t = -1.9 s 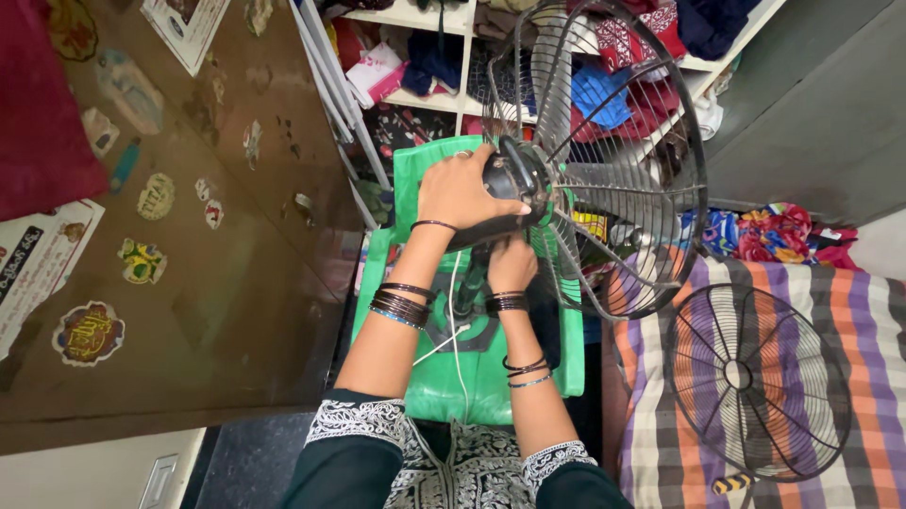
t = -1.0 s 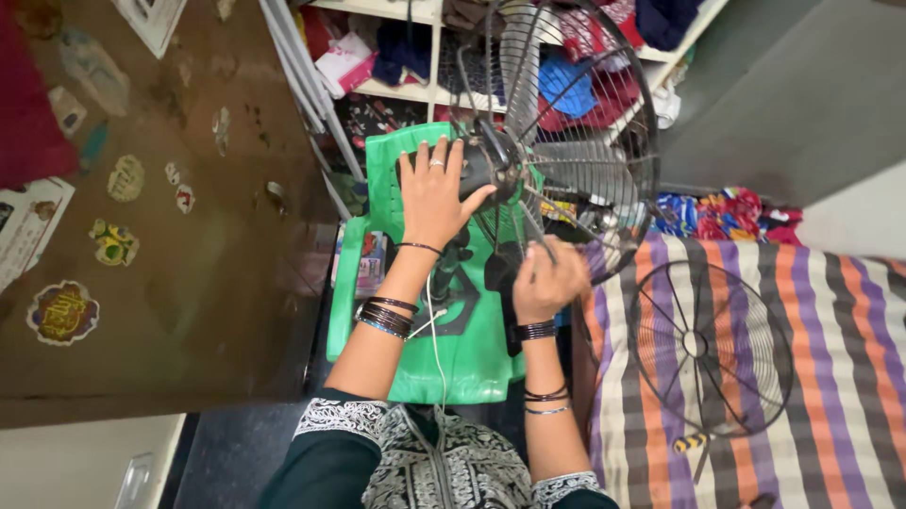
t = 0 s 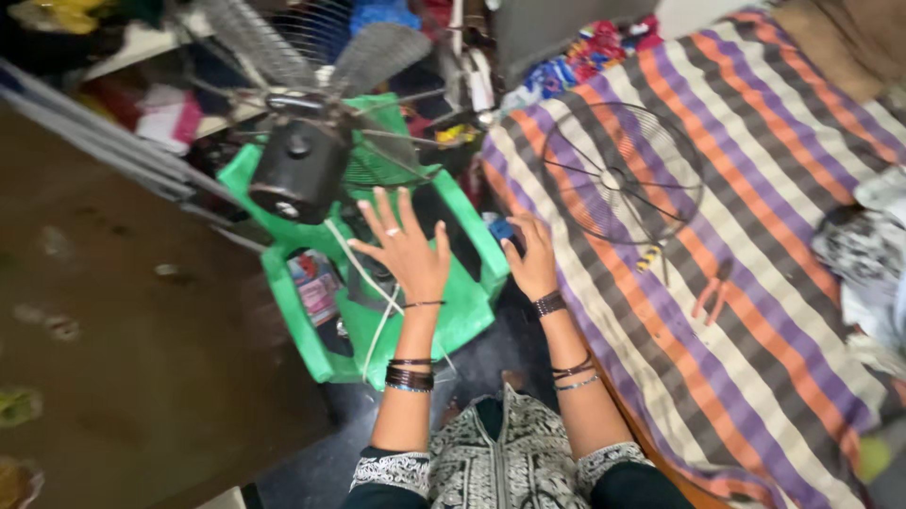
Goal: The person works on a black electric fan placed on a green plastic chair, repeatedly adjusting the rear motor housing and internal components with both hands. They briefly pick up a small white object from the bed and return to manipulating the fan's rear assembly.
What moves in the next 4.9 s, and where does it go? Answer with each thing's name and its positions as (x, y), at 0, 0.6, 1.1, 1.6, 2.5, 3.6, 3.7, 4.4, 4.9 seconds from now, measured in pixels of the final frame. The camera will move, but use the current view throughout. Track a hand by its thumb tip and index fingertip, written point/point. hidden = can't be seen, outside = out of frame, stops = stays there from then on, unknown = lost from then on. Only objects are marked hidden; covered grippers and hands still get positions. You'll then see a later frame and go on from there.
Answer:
black electric fan: (314, 120) (314, 120) (314, 120) (314, 120) (314, 120) (314, 120) (314, 120) (363, 126) (362, 127)
small metal spanner: (665, 267) (665, 267) (665, 267) (658, 258) (540, 241) (456, 216) (447, 213) (407, 198) (401, 195)
left hand: (442, 224)/(402, 189) (663, 299)/(665, 267) (689, 269)/(684, 243) (691, 253)/(683, 227) (548, 231)/(520, 217) (418, 227)/(401, 196) (396, 215)/(380, 176) (386, 170)/(291, 109) (383, 167)/(297, 134)
right hand: (505, 242)/(511, 219) (645, 294)/(649, 287) (655, 270)/(652, 274) (655, 266)/(655, 273) (551, 260)/(550, 255) (463, 225)/(457, 221) (456, 222)/(451, 215) (407, 210)/(404, 194) (399, 195)/(395, 185)

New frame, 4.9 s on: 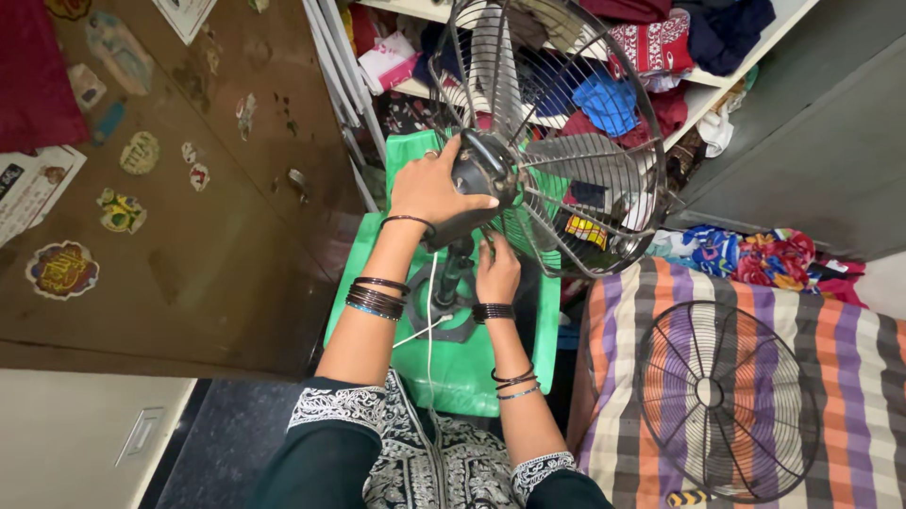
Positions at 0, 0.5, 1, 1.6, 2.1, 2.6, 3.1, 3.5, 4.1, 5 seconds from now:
black electric fan: (505, 170) (511, 168) (516, 168) (515, 168) (515, 168) (517, 167) (517, 170) (519, 173) stops
left hand: (493, 211)/(454, 134) (496, 209)/(459, 135) (498, 209)/(465, 133) (498, 208)/(464, 132) (498, 208)/(464, 131) (499, 208)/(463, 133) (496, 214)/(465, 135) (495, 219)/(467, 139) (495, 216)/(470, 136) (503, 219)/(474, 135)
right hand: (485, 241)/(490, 231) (486, 242)/(489, 234) (487, 239)/(488, 230) (486, 239)/(487, 236) (480, 237)/(472, 245) (489, 238)/(481, 236) stops

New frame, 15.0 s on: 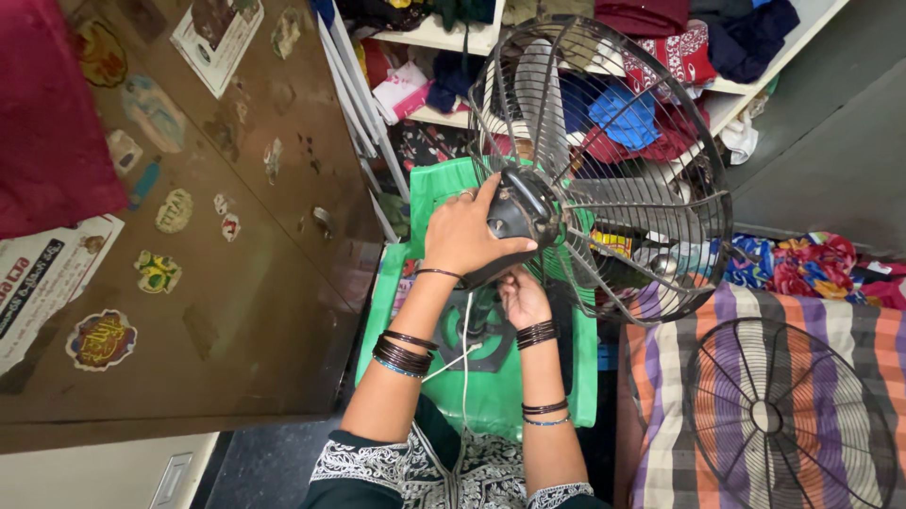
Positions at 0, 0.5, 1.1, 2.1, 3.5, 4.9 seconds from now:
right hand: (514, 263)/(511, 262) (516, 265)/(510, 270) (518, 262)/(514, 261) (513, 267)/(517, 260) (505, 264)/(517, 264) (522, 281)/(503, 279)

